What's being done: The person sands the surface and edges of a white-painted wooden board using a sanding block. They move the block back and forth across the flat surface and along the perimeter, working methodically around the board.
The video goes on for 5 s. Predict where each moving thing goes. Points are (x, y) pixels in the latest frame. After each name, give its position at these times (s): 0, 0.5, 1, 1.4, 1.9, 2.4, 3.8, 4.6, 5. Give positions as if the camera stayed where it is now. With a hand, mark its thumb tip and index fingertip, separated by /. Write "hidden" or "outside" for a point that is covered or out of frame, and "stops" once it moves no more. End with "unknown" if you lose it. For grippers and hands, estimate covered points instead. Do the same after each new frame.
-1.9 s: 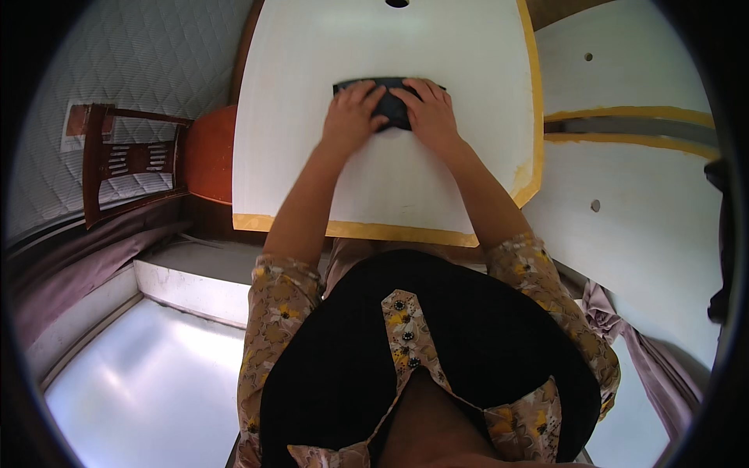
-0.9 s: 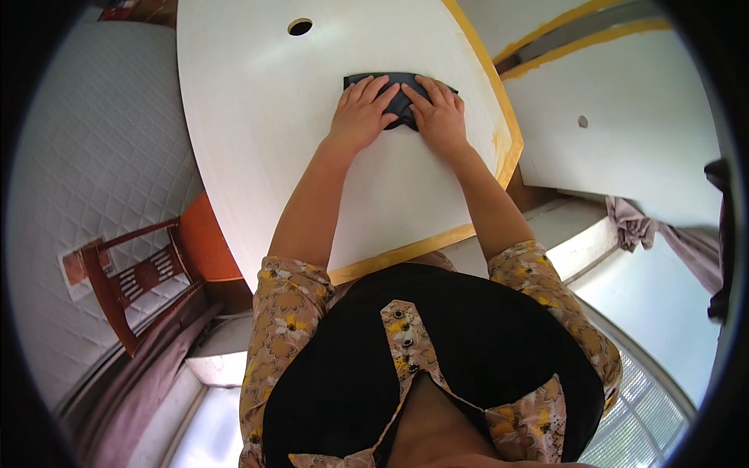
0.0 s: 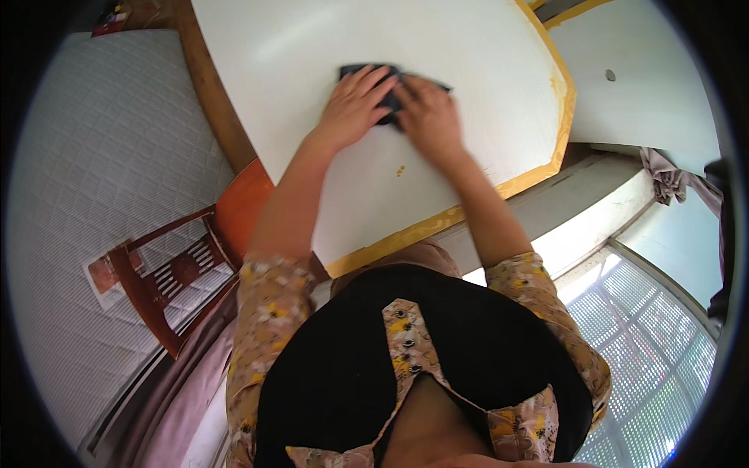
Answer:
dark blue-gray folded sanding cloth: (393, 94) (400, 92) (320, 194) (362, 143) (382, 138) (300, 175) (368, 158) (384, 178) (379, 188)
left hand: (383, 112)/(390, 81) (390, 107)/(399, 78) (311, 205)/(320, 175) (352, 154)/(367, 128) (368, 143)/(391, 121) (290, 183)/(312, 160) (351, 161)/(379, 145) (367, 174)/(404, 163) (364, 181)/(403, 163)
right hand: (401, 115)/(396, 87) (406, 111)/(404, 84) (324, 216)/(322, 186) (361, 170)/(365, 139) (374, 161)/(386, 132) (297, 201)/(306, 169) (356, 182)/(377, 160) (380, 194)/(396, 171) (385, 200)/(395, 176)

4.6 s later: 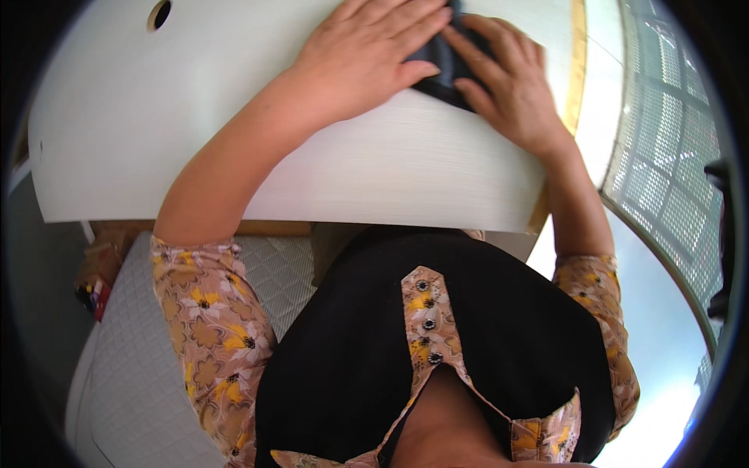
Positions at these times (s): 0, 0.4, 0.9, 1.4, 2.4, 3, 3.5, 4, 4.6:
dark blue-gray folded sanding cloth: (445, 53) (457, 65) (389, 53) outside (379, 96) (227, 117) (341, 98) (216, 125) (315, 101)
left hand: (423, 71)/(441, 12) (435, 73)/(446, 4) (363, 73)/(374, 12) (382, 6)/outside (356, 113)/(377, 79) (229, 117)/(227, 95) (321, 112)/(333, 89) (215, 122)/(214, 106) (307, 118)/(299, 104)
right hand: (461, 77)/(445, 30) (476, 74)/(454, 35) (422, 80)/(388, 32) (432, 10)/outside (400, 128)/(388, 98) (257, 135)/(244, 124) (361, 125)/(348, 110) (243, 139)/(230, 128) (346, 126)/(323, 107)

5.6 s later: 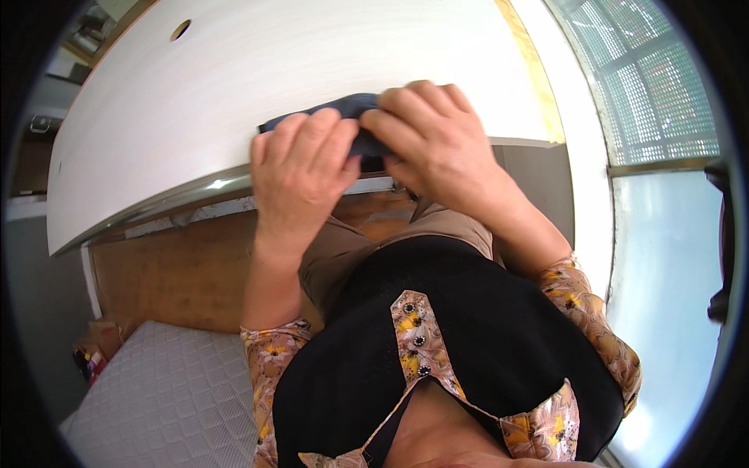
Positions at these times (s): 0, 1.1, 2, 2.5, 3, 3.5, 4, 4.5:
dark blue-gray folded sanding cloth: (362, 129) (417, 153) (313, 168) (416, 154) (267, 179) (346, 131) (353, 127) (451, 114)
left hand: (338, 154)/(346, 125) (407, 173)/(419, 161) (302, 177)/(306, 172) (392, 174)/(400, 166) (255, 180)/(257, 185) (333, 133)/(327, 117) (317, 114)/(320, 95) (425, 115)/(445, 88)
right hand: (390, 146)/(373, 123) (448, 178)/(431, 161) (362, 195)/(328, 178) (439, 181)/(420, 166) (306, 198)/(279, 183) (382, 130)/(372, 115) (381, 117)/(358, 97) (477, 113)/(465, 97)

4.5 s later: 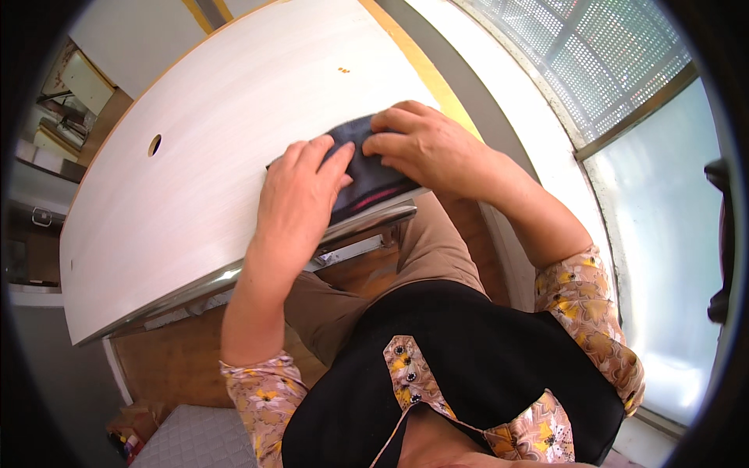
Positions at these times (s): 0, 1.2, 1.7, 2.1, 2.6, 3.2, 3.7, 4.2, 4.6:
dark blue-gray folded sanding cloth: (358, 167) (388, 181) (370, 145) (356, 86) (364, 102) (367, 71) (366, 86) (349, 83) (359, 82)
left hand: (336, 177)/(344, 145) (353, 187)/(371, 163) (335, 149)/(353, 127) (324, 85)/(346, 66) (337, 110)/(354, 87) (352, 88)/(352, 65) (350, 109)/(349, 81) (345, 101)/(333, 75) (355, 109)/(338, 80)
right hand: (384, 156)/(366, 146) (409, 168)/(402, 168) (385, 137)/(376, 133) (364, 75)/(355, 75) (381, 93)/(373, 95) (370, 57)/(365, 60) (375, 73)/(363, 76) (360, 73)/(348, 74) (364, 68)/(355, 68)

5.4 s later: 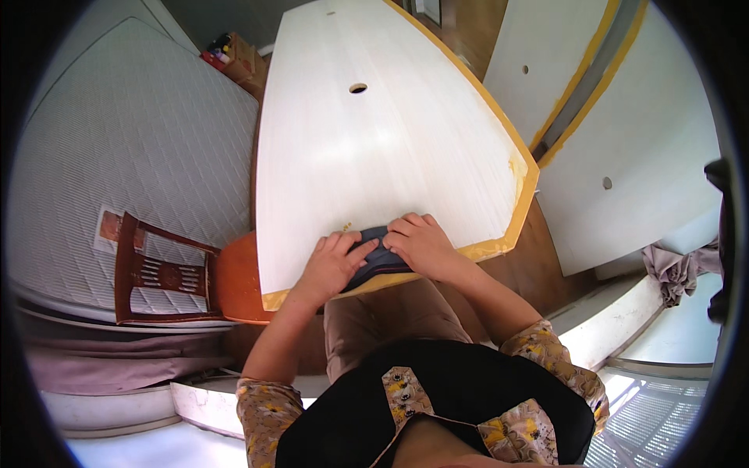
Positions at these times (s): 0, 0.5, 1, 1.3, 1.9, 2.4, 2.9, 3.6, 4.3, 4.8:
dark blue-gray folded sanding cloth: (374, 252) (375, 248) (367, 220) (369, 215) (369, 213) (341, 233) (326, 278) (330, 272) (295, 246) (291, 218)
left hand: (363, 264)/(376, 241) (361, 258)/(371, 235) (353, 231)/(362, 210) (354, 227)/(363, 207) (354, 225)/(366, 205) (323, 243)/(329, 222) (316, 285)/(316, 269) (320, 280)/(323, 261) (287, 253)/(287, 234) (283, 223)/(282, 206)
right hand: (395, 251)/(390, 247) (393, 244)/(387, 238) (376, 213)/(371, 209) (379, 211)/(374, 207) (380, 215)/(377, 208) (356, 229)/(345, 217) (338, 273)/(329, 269) (345, 271)/(332, 267) (308, 256)/(297, 238) (304, 221)/(296, 208)

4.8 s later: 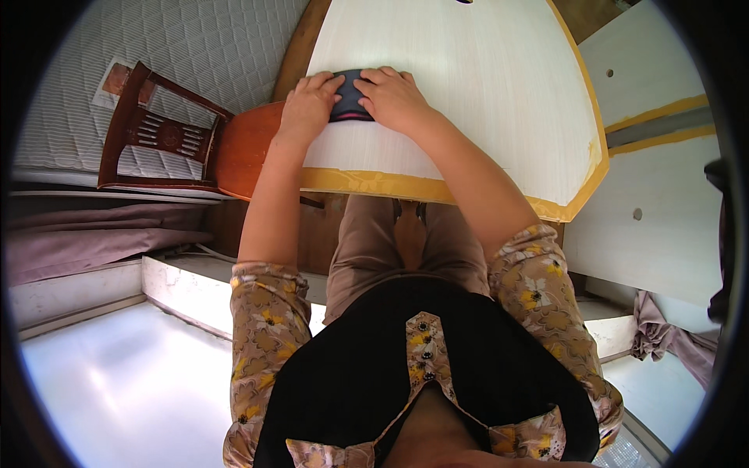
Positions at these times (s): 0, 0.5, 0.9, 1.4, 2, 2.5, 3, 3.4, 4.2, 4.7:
dark blue-gray folded sanding cloth: (349, 95) (369, 172) (342, 91) (385, 120) (423, 172) (435, 148) (458, 106) (475, 178) (508, 128) (516, 198)
left hand: (337, 98)/(341, 79) (358, 178)/(365, 154) (324, 92)/(333, 74) (368, 128)/(378, 107) (412, 177)/(419, 162) (419, 156)/(430, 143) (444, 117)/(453, 102) (456, 185)/(471, 171) (494, 138)/(508, 123) (504, 200)/(519, 190)
right hand: (364, 103)/(357, 86) (388, 178)/(380, 175) (362, 97)/(347, 97) (409, 124)/(397, 120) (438, 179)/(432, 172) (447, 151)/(440, 140) (472, 109)/(465, 97) (492, 181)/(487, 169) (519, 132)/(518, 118) (529, 203)/(527, 192)

